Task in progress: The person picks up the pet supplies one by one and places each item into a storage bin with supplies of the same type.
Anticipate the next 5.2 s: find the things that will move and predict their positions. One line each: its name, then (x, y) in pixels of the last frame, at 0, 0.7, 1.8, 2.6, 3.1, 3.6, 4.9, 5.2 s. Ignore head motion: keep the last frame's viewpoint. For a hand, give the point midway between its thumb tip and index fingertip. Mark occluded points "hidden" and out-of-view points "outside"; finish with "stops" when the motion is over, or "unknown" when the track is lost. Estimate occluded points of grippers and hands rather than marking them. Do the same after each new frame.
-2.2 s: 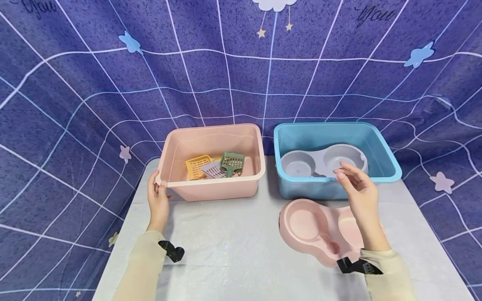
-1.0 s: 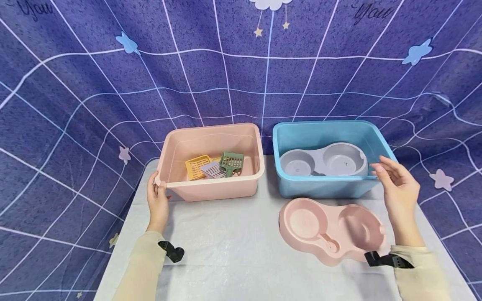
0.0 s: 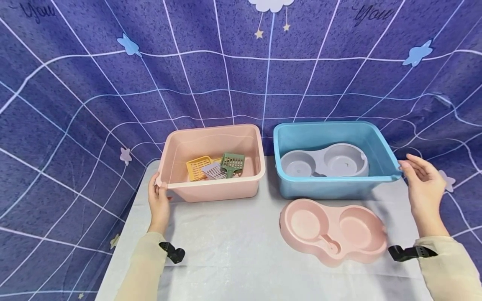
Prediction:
left hand: (155, 178) (155, 178) (155, 177) (160, 186) (192, 194) (216, 203) (251, 218) (257, 218)
right hand: (399, 159) (399, 158) (388, 161) stops

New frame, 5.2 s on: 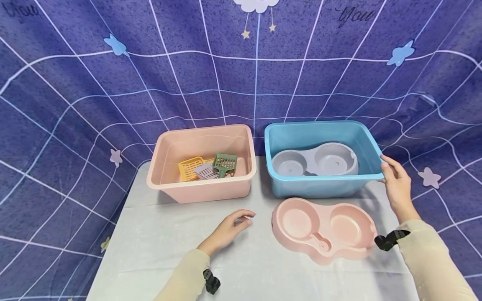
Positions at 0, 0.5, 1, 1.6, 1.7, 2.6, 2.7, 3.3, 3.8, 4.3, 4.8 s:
pink double pet bowl: (325, 230) (325, 230) (325, 230) (325, 230) (325, 230) (324, 230) (324, 230) (324, 231) (323, 231) (324, 230) (315, 226)
left hand: (248, 218) (257, 216) (265, 215) (270, 213) (270, 213) (274, 211) (274, 210) (273, 213) (275, 211) (274, 209) (262, 209)

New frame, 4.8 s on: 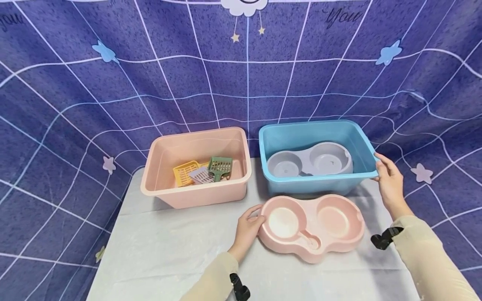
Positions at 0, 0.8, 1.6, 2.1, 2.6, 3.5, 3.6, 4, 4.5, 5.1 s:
pink double pet bowl: (312, 227) (305, 230) (305, 218) (307, 211) (309, 200) (310, 175) (311, 171) (313, 160) (313, 151) (315, 137)
left hand: (259, 212) (245, 213) (237, 201) (238, 192) (239, 182) (244, 162) (245, 159) (249, 150) (253, 141) (257, 132)

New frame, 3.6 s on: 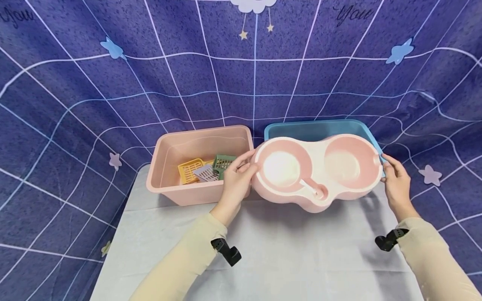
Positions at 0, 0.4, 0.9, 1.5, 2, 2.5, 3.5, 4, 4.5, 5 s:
pink double pet bowl: (317, 171) (320, 160) (319, 151) (322, 136) (326, 138) (324, 143) (323, 149) (322, 151) stops
left hand: (251, 158) (255, 148) (259, 139) (263, 131) (270, 127) (273, 133) (276, 139) (276, 144) (275, 151) (269, 154)

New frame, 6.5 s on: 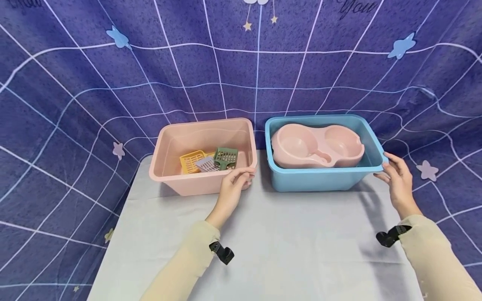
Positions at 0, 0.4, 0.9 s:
left hand: (247, 171) (239, 186) (233, 191)

